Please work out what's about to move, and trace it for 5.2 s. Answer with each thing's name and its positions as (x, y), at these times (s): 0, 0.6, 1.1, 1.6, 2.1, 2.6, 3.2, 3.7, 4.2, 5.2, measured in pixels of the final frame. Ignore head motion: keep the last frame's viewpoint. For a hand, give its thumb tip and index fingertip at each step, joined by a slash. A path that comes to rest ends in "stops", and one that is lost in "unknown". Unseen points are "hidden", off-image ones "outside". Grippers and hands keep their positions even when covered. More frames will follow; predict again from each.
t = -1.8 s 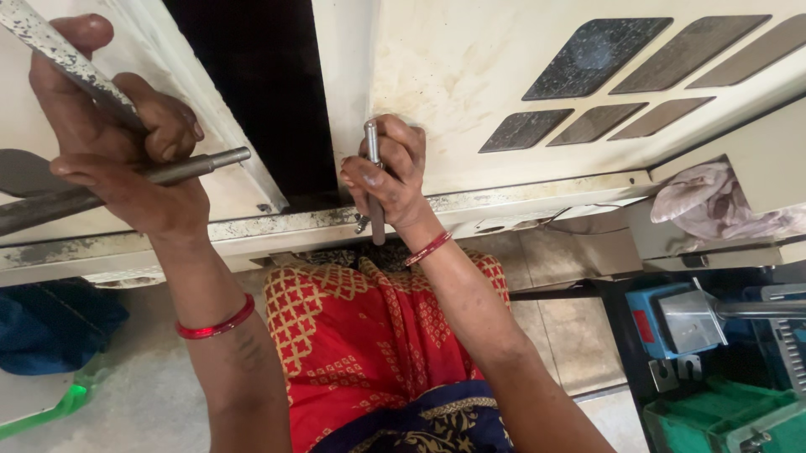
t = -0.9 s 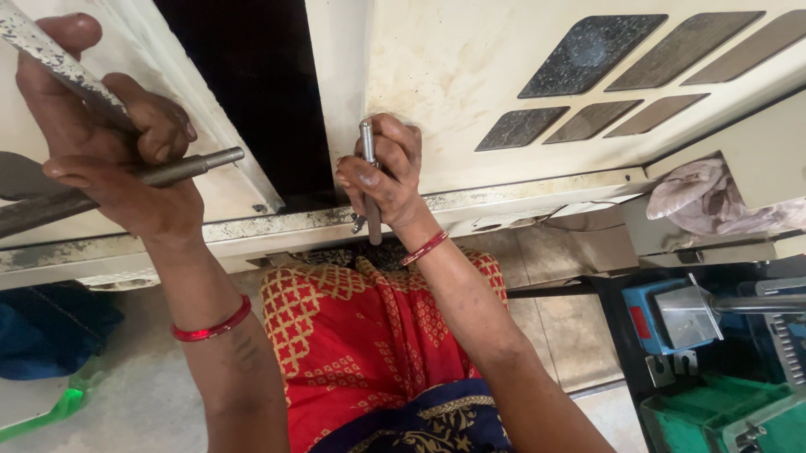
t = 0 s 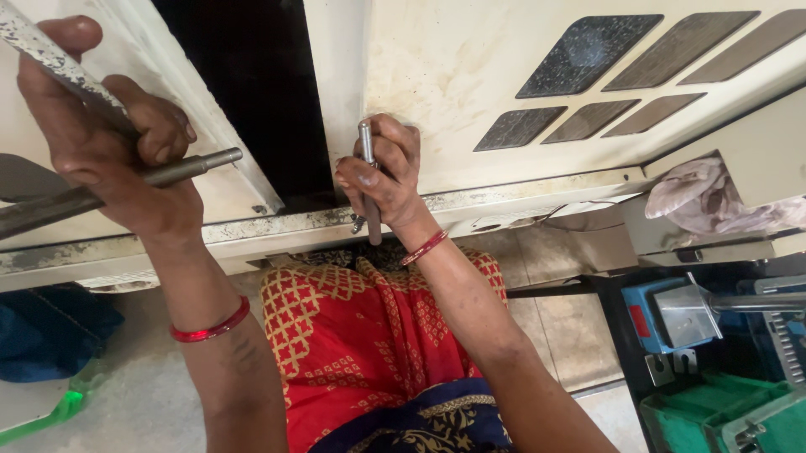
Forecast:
left hand: (73, 184)/(98, 57) (75, 188)/(97, 59) (74, 182)/(96, 53) (76, 181)/(97, 55) (77, 178)/(95, 50) (81, 182)/(96, 52) (74, 184)/(93, 56) (64, 179)/(86, 52) (77, 181)/(87, 54) (79, 177)/(80, 59)

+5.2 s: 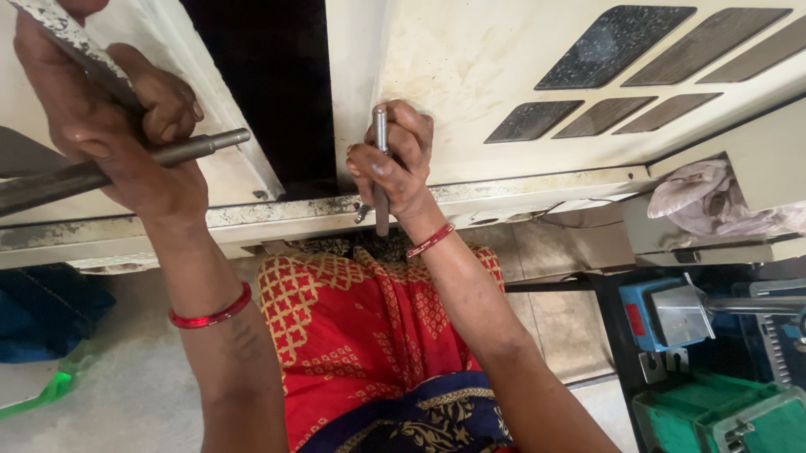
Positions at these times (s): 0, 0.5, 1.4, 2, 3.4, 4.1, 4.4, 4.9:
left hand: (86, 149)/(88, 25) (90, 145)/(80, 34) (108, 134)/(75, 22) (106, 132)/(84, 41) (119, 120)/(67, 14) (130, 115)/(77, 19) (134, 109)/(70, 13) (136, 102)/(72, 16)

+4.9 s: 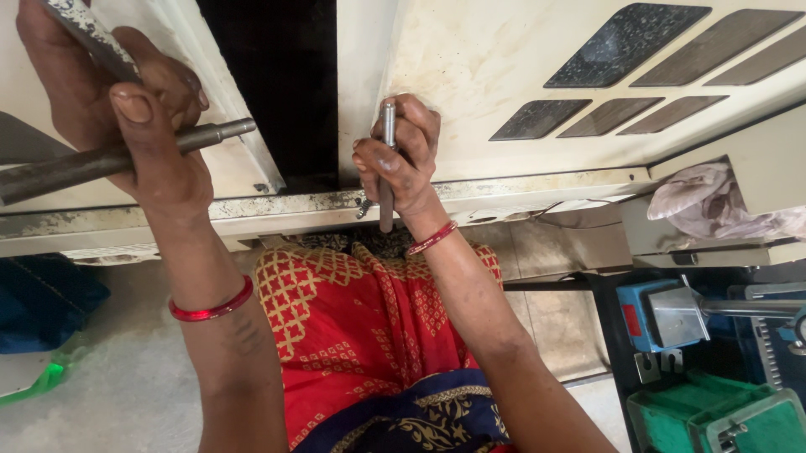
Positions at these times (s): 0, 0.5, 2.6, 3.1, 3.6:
dark stepped metal shaft: (123, 157) (126, 156) outside (19, 46) hidden
shiny-tipped metal shaft: (387, 166) (387, 165) hidden (328, 237) (344, 225)
cream sliding door with handle: (127, 58) (130, 59) outside outside outside
left hand: (144, 100)/(80, 14) (149, 99)/(85, 4) outside (5, 29)/outside (176, 86)/(176, 87)
right hand: (345, 146)/(355, 150) (345, 143)/(357, 148) (506, 208)/(502, 188) (308, 238)/(296, 218) (318, 224)/(314, 208)

